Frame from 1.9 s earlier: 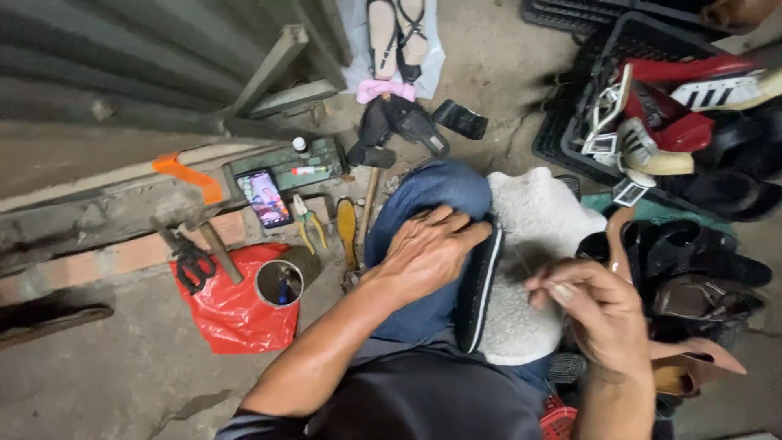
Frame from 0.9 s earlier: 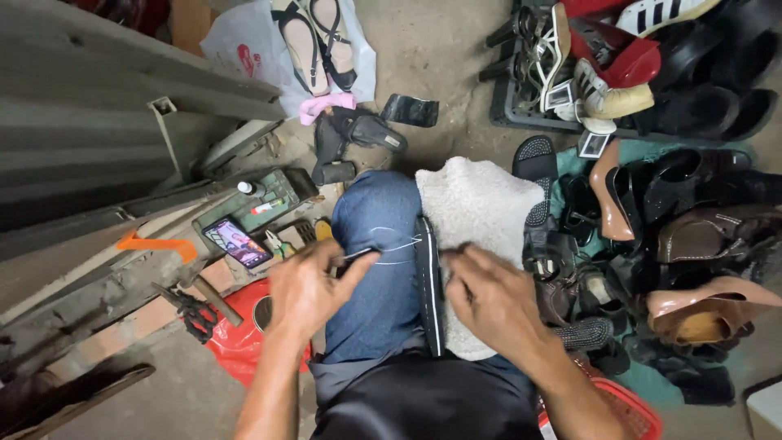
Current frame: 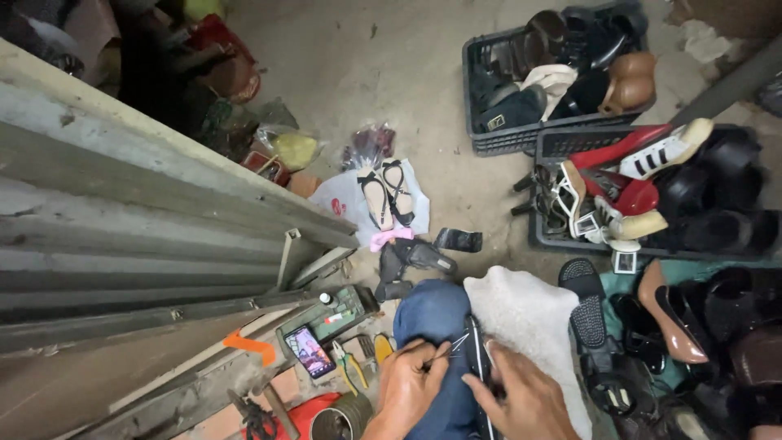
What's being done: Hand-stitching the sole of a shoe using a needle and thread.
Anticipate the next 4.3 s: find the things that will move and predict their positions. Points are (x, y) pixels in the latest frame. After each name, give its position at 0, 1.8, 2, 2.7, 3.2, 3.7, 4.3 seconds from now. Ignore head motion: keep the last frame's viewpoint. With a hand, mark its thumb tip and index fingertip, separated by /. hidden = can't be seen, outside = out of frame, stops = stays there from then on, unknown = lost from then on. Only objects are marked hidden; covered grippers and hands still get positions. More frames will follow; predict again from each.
black shoe sole with white stitching: (480, 373) (475, 385) (475, 385) (493, 396) (497, 388) (499, 393) (536, 406)
stitching awl needle: (434, 362) hidden hidden (453, 364) (463, 378) (472, 388) (503, 358)
white thread: (459, 342) (459, 338) (461, 326) (481, 342) (443, 356) (437, 358) (460, 342)
right hand: (473, 381)/(493, 345) (562, 344)/(570, 351) (568, 352)/(581, 326) (524, 353)/(521, 361) (532, 382)/(522, 352) (495, 404)/(511, 360) (537, 391)/(529, 361)

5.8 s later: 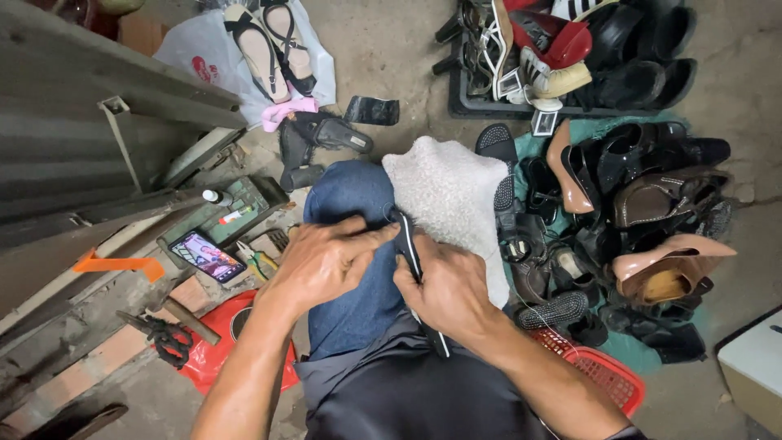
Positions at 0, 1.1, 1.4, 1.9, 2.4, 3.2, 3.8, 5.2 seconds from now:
black shoe sole with white stitching: (419, 281) (404, 282) (402, 276) (402, 274) (402, 274) (406, 279) (409, 275) (405, 281)
stitching awl needle: (391, 229) hidden hidden (314, 246) (330, 251) (369, 253) (311, 280) (387, 254)
white thread: hidden (407, 216) (407, 217) (364, 223) (370, 213) (379, 233) (365, 232) (410, 256)
left hand: (367, 242)/(393, 235) (379, 225)/(380, 231) (381, 222)/(379, 227) (350, 256)/(306, 256) (349, 244)/(351, 254) (374, 245)/(360, 263) (329, 286)/(325, 283) (376, 240)/(388, 226)
right hand: (403, 256)/(413, 238) (427, 230)/(416, 223) (419, 233)/(412, 214) (424, 233)/(423, 224) (464, 270)/(490, 291) (395, 265)/(409, 227) (403, 262)/(419, 227) (423, 285)/(416, 266)

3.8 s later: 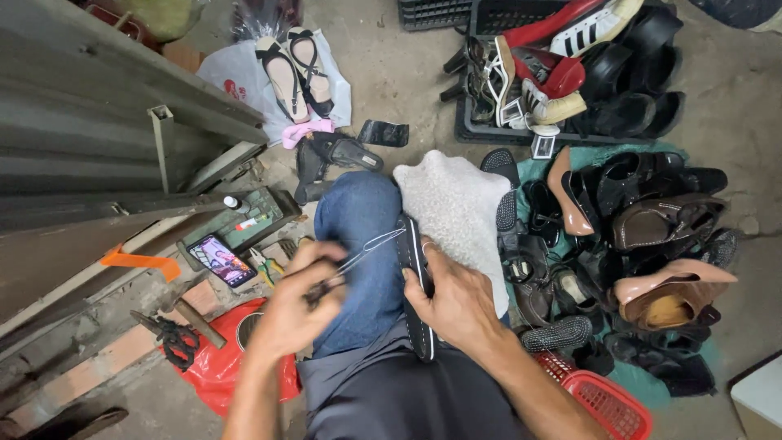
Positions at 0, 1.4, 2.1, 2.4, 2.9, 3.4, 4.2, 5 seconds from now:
black shoe sole with white stitching: (417, 287) (412, 293) (450, 287) (461, 283) (462, 284) (446, 282) (421, 277) (410, 292)
stitching awl needle: (323, 288) (396, 266) (407, 248) (435, 250) (436, 250) (419, 253) (393, 237) hidden
white thread: (376, 243) (418, 266) (373, 240) (386, 236) (387, 237) (374, 241) hidden (417, 236)
left hand: (340, 294)/(336, 291) (385, 252)/(397, 240) (388, 279)/(401, 244) (415, 272)/(434, 259) (414, 271)/(436, 259) (392, 273)/(414, 264) (373, 255)/(396, 250) (386, 245)/(382, 258)
right hand: (411, 274)/(426, 241) (430, 296)/(423, 278) (463, 289)/(466, 258) (470, 285)/(477, 262) (471, 287)/(479, 269) (446, 294)/(457, 269) (416, 301)/(419, 249) (426, 246)/(423, 235)

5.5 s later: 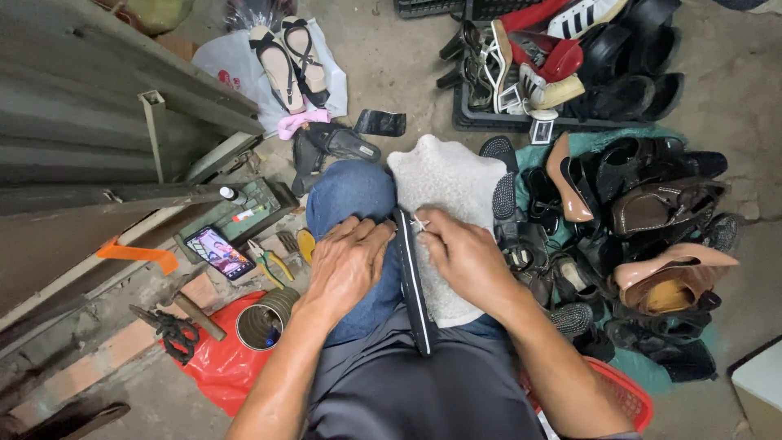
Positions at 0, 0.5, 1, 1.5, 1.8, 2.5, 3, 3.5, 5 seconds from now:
black shoe sole with white stitching: (413, 281) (413, 280) (413, 280) (415, 273) (418, 282) (419, 280) (412, 278) (416, 278) (460, 275)
stitching awl needle: hidden (350, 253) (335, 261) (364, 275) (388, 271) (283, 292) (340, 278) (397, 264) (439, 240)
white thread: (419, 225) (384, 239) (377, 231) (390, 236) (392, 242) (371, 245) (373, 232) (446, 246) (390, 231)
left hand: (388, 233)/(385, 247) (378, 263)/(343, 269) (355, 254)/(356, 269) (381, 275)/(386, 268) (387, 263)/(378, 278) (290, 295)/(290, 300) (282, 258)/(281, 250) (394, 248)/(401, 239) (410, 263)/(441, 244)
right hand: (418, 236)/(418, 231) (436, 254)/(428, 216) (457, 281)/(447, 287) (408, 268)/(420, 224) (409, 268)/(420, 232) (415, 273)/(427, 255) (500, 226)/(496, 261) (503, 247)/(497, 272) (473, 288)/(468, 246)

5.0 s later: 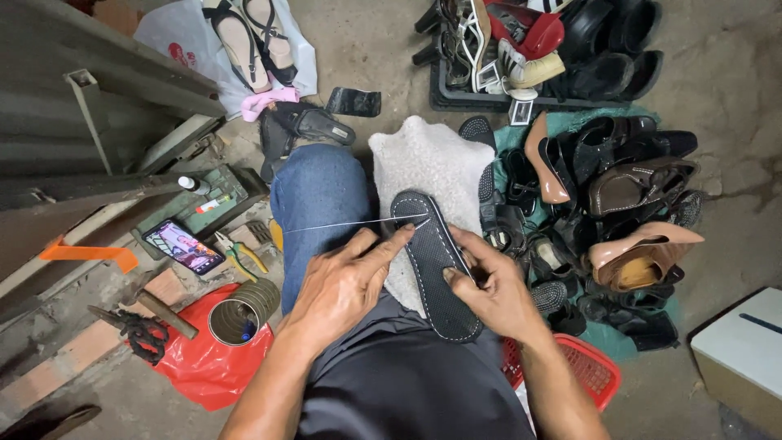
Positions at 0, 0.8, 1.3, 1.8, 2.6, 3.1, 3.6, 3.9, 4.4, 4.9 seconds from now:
black shoe sole with white stitching: (436, 265) (400, 255) (395, 268) (392, 267) (386, 272) (388, 267) stops
stitching awl needle: (413, 230) (357, 223) (357, 218) (367, 218) (351, 234) (317, 256) (349, 239) (262, 308) (319, 282) (379, 253)
white thread: (360, 222) (395, 221) (418, 220) (394, 240) (388, 220) (347, 219) (354, 213) (333, 240) (336, 212) (363, 235)
left hand: (383, 255)/(415, 234) (342, 244)/(371, 236) (343, 229)/(374, 225) (366, 223)/(361, 233) (367, 244)/(342, 240) (337, 256)/(318, 265) (356, 238)/(363, 230) (284, 311)/(285, 307) (245, 268)/(238, 259) (368, 245)/(377, 239)
right hand: (450, 277)/(444, 233) (398, 270)/(395, 226) (458, 222)/(458, 220) (420, 260)/(410, 256) (414, 241)/(404, 199) (415, 264)/(410, 270) (374, 276)/(400, 211) (386, 270)/(403, 245) (472, 218)/(458, 214) (413, 253)/(401, 239)

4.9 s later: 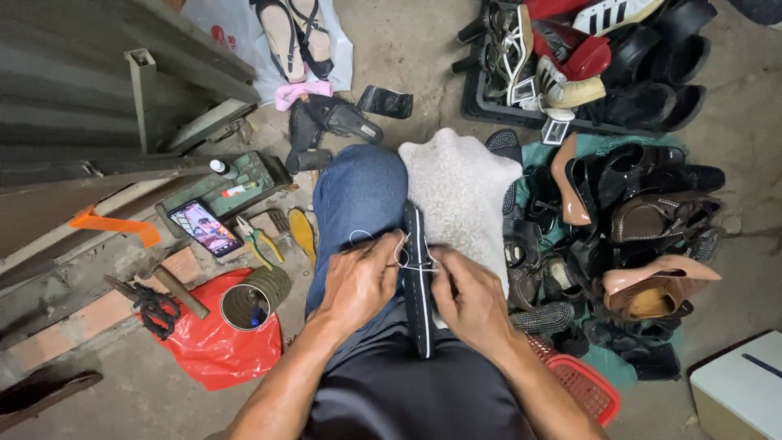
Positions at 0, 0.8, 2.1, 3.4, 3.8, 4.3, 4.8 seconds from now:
black shoe sole with white stitching: (418, 281) (450, 278) (431, 268) (421, 284) stops
stitching awl needle: (403, 265) (418, 243) (396, 234) hidden (326, 268) (287, 263) (389, 262)
white thread: (401, 252) (398, 231) (398, 231) (431, 237) (388, 244) (392, 239) (384, 235)
left hand: (393, 256)/(402, 251) (393, 277)/(411, 256) (379, 253)/(404, 246) (404, 243)/(393, 251) (357, 281)/(317, 280) (296, 267)/(295, 264) (395, 258)/(390, 262)
right hand: (438, 270)/(427, 254) (465, 286)/(465, 249) (419, 287)/(425, 248) (432, 250)/(426, 234) (444, 255)/(437, 236) (491, 296)/(471, 297) (411, 282)/(428, 239)

